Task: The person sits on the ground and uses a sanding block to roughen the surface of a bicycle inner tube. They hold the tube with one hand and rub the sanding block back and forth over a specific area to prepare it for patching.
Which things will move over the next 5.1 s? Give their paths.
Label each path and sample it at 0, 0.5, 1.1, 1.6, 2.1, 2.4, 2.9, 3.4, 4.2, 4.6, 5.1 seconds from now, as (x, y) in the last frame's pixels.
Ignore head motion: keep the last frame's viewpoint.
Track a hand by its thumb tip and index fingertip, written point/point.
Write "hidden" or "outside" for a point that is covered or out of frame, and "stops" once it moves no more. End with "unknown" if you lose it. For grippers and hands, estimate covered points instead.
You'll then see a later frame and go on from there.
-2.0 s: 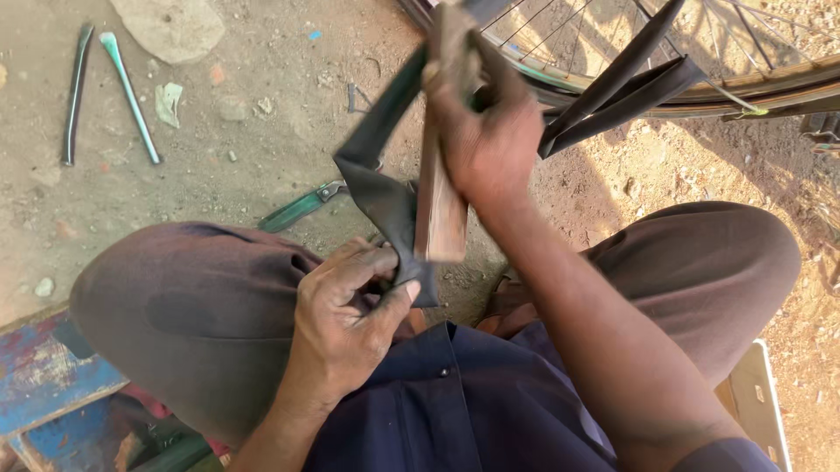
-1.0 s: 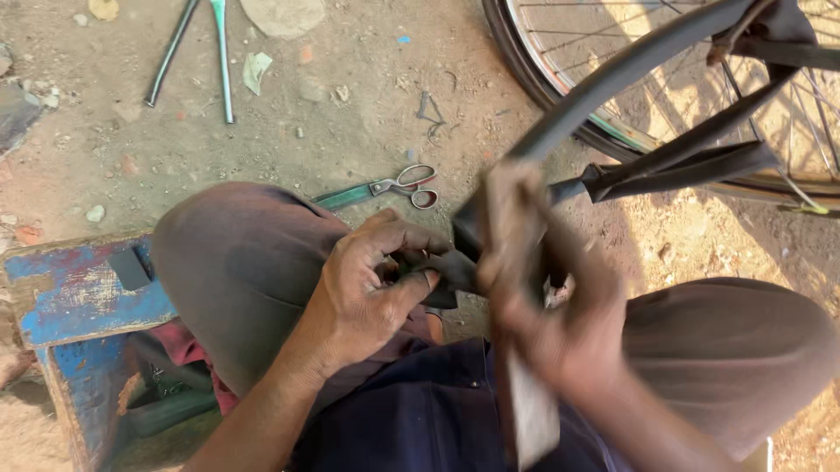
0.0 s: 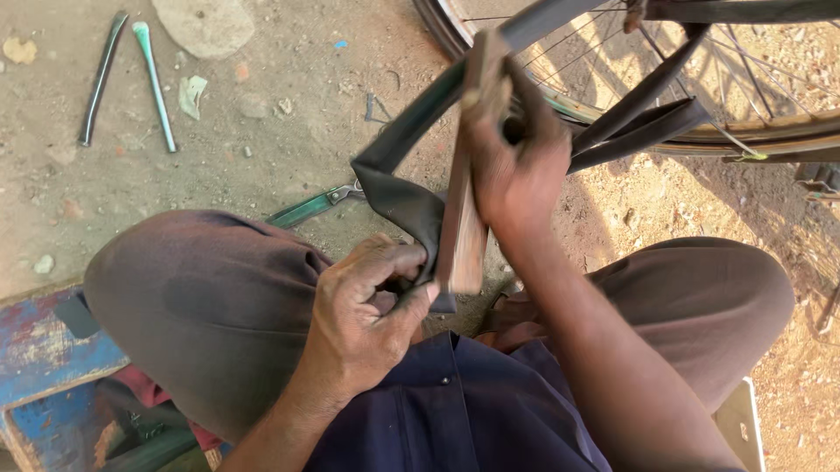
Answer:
wooden sanding block: (472, 164) (485, 171) (445, 230) (489, 145) (456, 261) (489, 150) (453, 305) (436, 267) (441, 247) (443, 224) (477, 145)
black bicycle inner tube: (373, 168) (392, 179) (364, 150) (408, 198) (374, 163) (410, 199) (358, 141) (351, 134) (355, 136) (360, 145) (395, 188)
left hand: (411, 281)/(410, 250) (390, 267)/(386, 235) (404, 293)/(408, 263) (406, 280)/(412, 258) (387, 272)/(395, 248) (406, 284)/(414, 258) (385, 276)/(396, 253) (397, 286)/(404, 266) (403, 294)/(409, 266) (402, 289)/(409, 265) (405, 286)/(406, 264)
right hand: (467, 113)/(514, 64) (475, 119)/(524, 61) (433, 176)/(470, 117) (485, 112)/(537, 69) (433, 207)/(473, 138) (482, 134)/(530, 84) (428, 245)/(461, 165) (417, 195)/(457, 124) (417, 197)/(464, 124) (423, 179)/(465, 116) (464, 126)/(515, 77)

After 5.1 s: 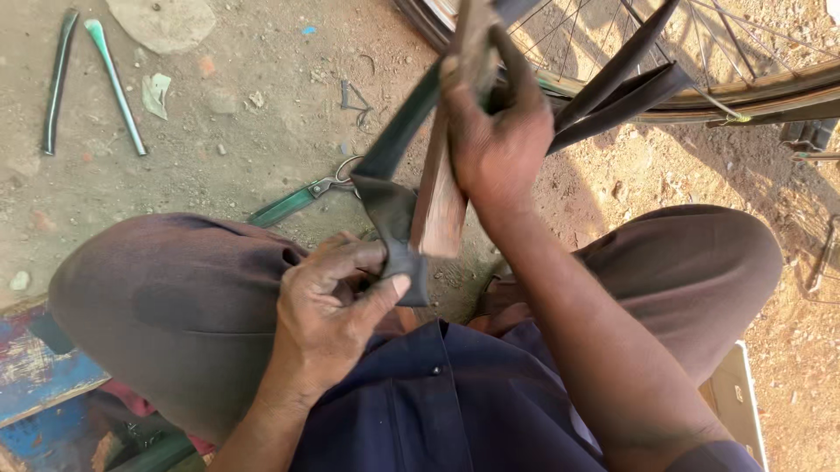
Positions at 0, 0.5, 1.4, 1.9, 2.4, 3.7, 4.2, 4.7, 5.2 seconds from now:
wooden sanding block: (451, 127) (434, 247) (410, 300) (443, 150) (457, 126) (431, 307) (419, 285) (456, 130) (475, 128)
black bicycle inner tube: (370, 177) (360, 162) (324, 121) (394, 198) (355, 165) (318, 126) (340, 153) (359, 174) (341, 152)
left hand: (388, 277)/(387, 254) (365, 257)/(364, 243) (382, 294)/(380, 241) (401, 295)/(394, 236) (380, 292)/(370, 234) (373, 308)/(377, 246) (390, 336)/(399, 260) (395, 325)/(401, 259) (382, 308)/(382, 248)
right hand: (436, 107)/(487, 52) (405, 203)/(442, 117) (366, 220)/(399, 139) (431, 100)/(479, 41) (443, 82)/(506, 16) (391, 247)/(419, 157) (396, 232)/(421, 144) (454, 73)/(508, 24) (452, 97)/(510, 25)

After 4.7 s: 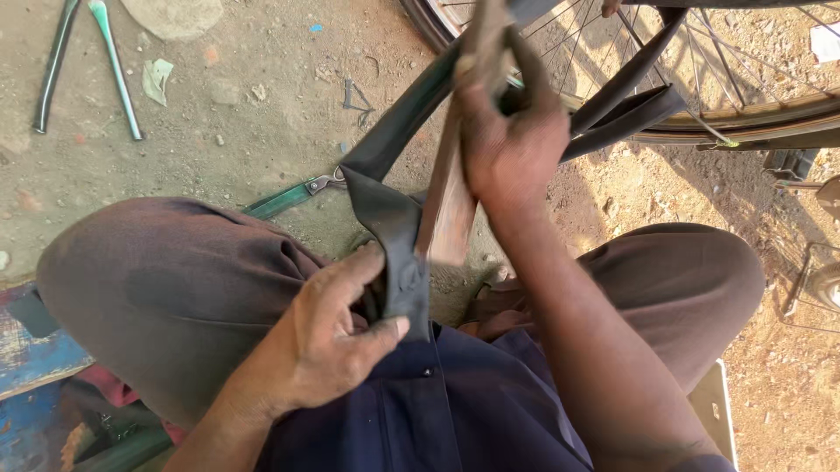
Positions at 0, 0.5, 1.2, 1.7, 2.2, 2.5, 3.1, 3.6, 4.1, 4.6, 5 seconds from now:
wooden sanding block: (459, 134) (479, 132) (436, 124) (459, 172) (399, 322) (470, 166) (416, 225) (448, 131) (476, 165) (414, 305) (393, 309)
black bicycle inner tube: (361, 170) (344, 148) (357, 169) (330, 125) (324, 116) (325, 121) (339, 141) (352, 162) (316, 108) (310, 90) (308, 89)
left hand: (388, 323)/(396, 258) (376, 305)/(379, 246) (388, 304)/(383, 242) (370, 302)/(367, 226) (359, 310)/(365, 233) (370, 297)/(382, 232) (374, 314)/(389, 266) (375, 315)/(390, 261) (357, 308)/(375, 252) (363, 300)/(367, 228) (370, 284)/(373, 202)
right hand: (462, 77)/(516, 35) (459, 100)/(519, 35) (433, 59)/(499, 4) (433, 126)/(496, 47) (373, 253)/(403, 155) (444, 123)/(503, 57) (387, 175)/(427, 97) (434, 102)/(497, 34) (457, 134)/(522, 57) (403, 155)/(457, 69) (369, 226)/(406, 121)

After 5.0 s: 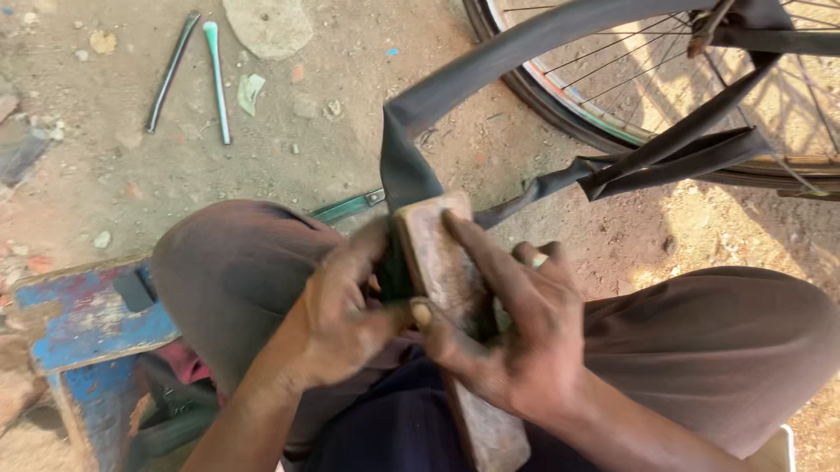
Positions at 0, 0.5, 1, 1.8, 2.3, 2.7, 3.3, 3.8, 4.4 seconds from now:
wooden sanding block: (462, 330) (533, 278) hidden hidden hidden hidden hidden hidden hidden
black bicycle inner tube: (402, 118) (389, 105) (390, 106) (410, 149) (400, 139) (405, 142) (407, 147) (390, 84) (392, 94)
left hand: (438, 303)/(446, 225) (403, 251)/(404, 220) (414, 255)/(417, 230) (452, 282)/(446, 262) (445, 270)/(441, 263) (440, 285)/(430, 270) (439, 299)/(430, 289) (391, 264)/(393, 246) (427, 272)/(426, 206)
right hand: (446, 249)/(492, 154) (529, 240)/(523, 246) (446, 317)/(457, 312) (459, 269)/(461, 243) (519, 193)/(508, 203) (468, 266)/(458, 235) (465, 263)/(475, 246) (538, 202)/(545, 179) (407, 223)/(383, 213)

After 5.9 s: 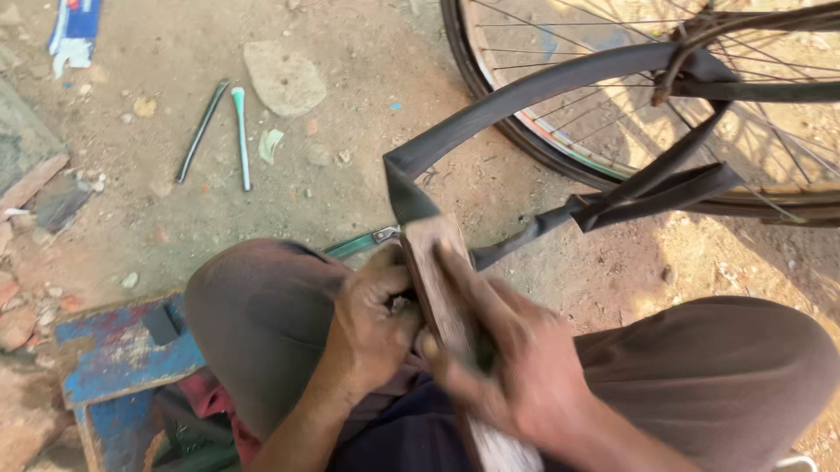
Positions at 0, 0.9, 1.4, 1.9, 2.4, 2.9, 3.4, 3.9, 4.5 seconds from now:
wooden sanding block: (466, 351) (497, 212) (496, 307) (472, 332) (517, 199) (510, 282) (465, 346) (498, 210) (458, 367)
black bicycle inner tube: (400, 165) (423, 205) (422, 208) (412, 172) (443, 238) (419, 207) (400, 162) (422, 205) (401, 159)
left hand: (435, 296)/(438, 282) (433, 322)/(436, 306) (430, 317)/(431, 303) (440, 321)/(444, 301) (444, 325)/(457, 304) (433, 306)/(445, 287) (438, 317)/(447, 288) (448, 323)/(453, 298) (427, 332)/(427, 272)
right hand: (433, 334)/(451, 224) (478, 209)/(536, 152) (469, 269)/(515, 191) (452, 298)/(489, 214) (512, 174)/(559, 129) (488, 249)/(542, 182) (437, 308)/(469, 225) (485, 199)/(536, 155) (438, 316)/(469, 232)

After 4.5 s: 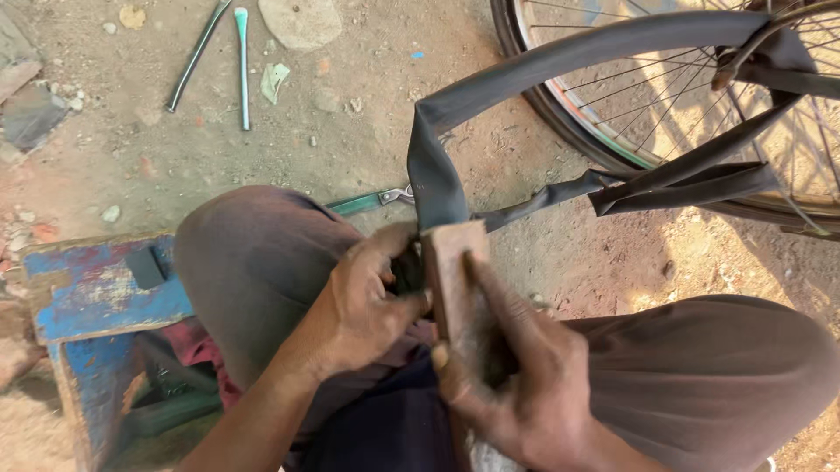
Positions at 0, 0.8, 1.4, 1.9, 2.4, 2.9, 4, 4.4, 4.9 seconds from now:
wooden sanding block: (472, 351) (468, 349) (572, 155) (546, 267) (476, 309) (558, 161) (530, 219) (532, 203) (584, 180)
black bicycle inner tube: (429, 115) (436, 129) (448, 175) (432, 123) (427, 122) (461, 197) (457, 196) (461, 198) (448, 183)
left hand: (435, 307)/(441, 244) (440, 316)/(450, 252) (446, 326)/(463, 265) (436, 302)/(450, 242) (429, 307)/(423, 246) (444, 313)/(457, 253) (449, 333)/(468, 266) (452, 325)/(468, 262) (442, 317)/(457, 262)
right hand: (457, 296)/(501, 208) (459, 288)/(503, 203) (563, 139)/(636, 85) (522, 231)/(583, 166) (458, 252)/(502, 174) (553, 141)/(615, 97) (530, 173)/(577, 122) (538, 171)/(591, 122) (573, 165)/(629, 122)

